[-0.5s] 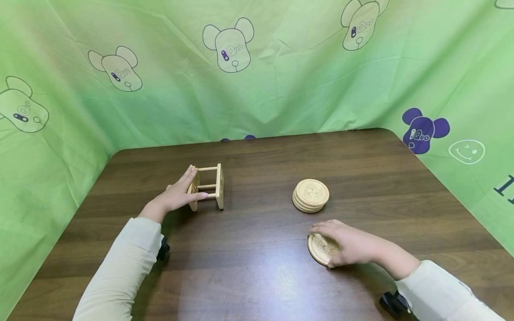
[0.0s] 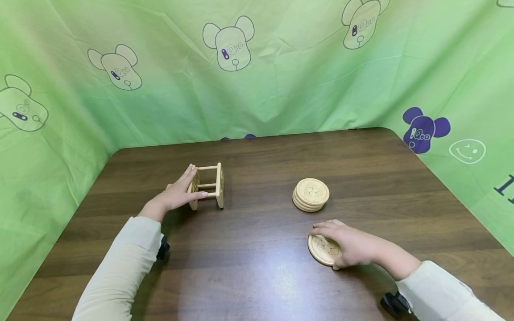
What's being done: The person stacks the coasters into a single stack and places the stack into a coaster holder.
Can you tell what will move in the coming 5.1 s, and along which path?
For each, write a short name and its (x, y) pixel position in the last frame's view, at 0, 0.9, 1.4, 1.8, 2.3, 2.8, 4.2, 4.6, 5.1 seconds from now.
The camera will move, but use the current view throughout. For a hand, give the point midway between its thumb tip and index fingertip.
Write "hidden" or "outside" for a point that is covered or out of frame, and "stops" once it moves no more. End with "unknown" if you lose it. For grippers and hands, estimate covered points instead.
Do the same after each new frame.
round wooden coaster: (324, 248) (324, 245) (327, 228) (328, 208) (322, 193) (317, 190) stops
right hand: (336, 249) (335, 245) (337, 227) (338, 208) (331, 193) (328, 190) (322, 190) (329, 189) (331, 188)

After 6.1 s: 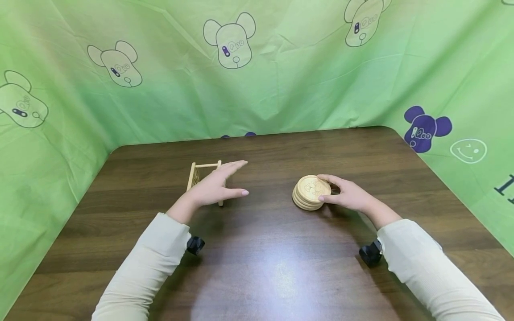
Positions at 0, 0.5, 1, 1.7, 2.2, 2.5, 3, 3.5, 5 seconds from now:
round wooden coaster: (313, 187) (313, 187) (314, 188) (314, 187) (314, 188) (315, 187) (314, 187) (313, 187) (299, 181)
stack of round wooden coasters: (311, 193) (311, 193) (311, 193) (313, 193) (313, 193) (313, 193) (313, 192) (311, 192) (300, 186)
left hand: (261, 176) (284, 183) (301, 189) (319, 191) (322, 192) (324, 191) (324, 189) (322, 187) (307, 180)
right hand: (332, 186) (332, 186) (332, 186) (333, 186) (332, 187) (332, 187) (335, 188) (334, 189) (319, 186)

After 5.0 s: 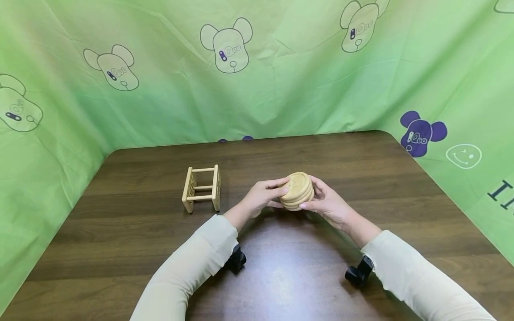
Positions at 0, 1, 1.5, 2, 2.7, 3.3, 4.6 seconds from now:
round wooden coaster: (296, 185) (268, 179) (248, 177) (228, 171) (209, 165) (199, 168) (195, 181)
stack of round wooden coasters: (296, 191) (273, 184) (254, 182) (234, 175) (217, 168) (208, 170) (204, 181)
left hand: (303, 184) (278, 177) (259, 174) (240, 168) (222, 162) (213, 164) (208, 175)
right hand: (315, 191) (290, 183) (271, 181) (251, 173) (233, 166) (223, 168) (218, 179)

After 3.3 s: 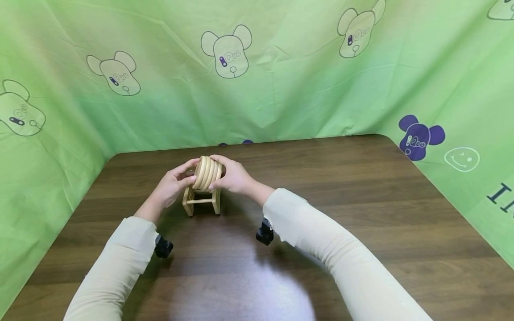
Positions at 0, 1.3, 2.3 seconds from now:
round wooden coaster: (199, 171) (195, 184) (196, 186)
stack of round wooden coasters: (208, 173) (204, 185) (204, 186)
left hand: (213, 168) (208, 178) (207, 178)
right hand: (223, 171) (218, 182) (227, 181)

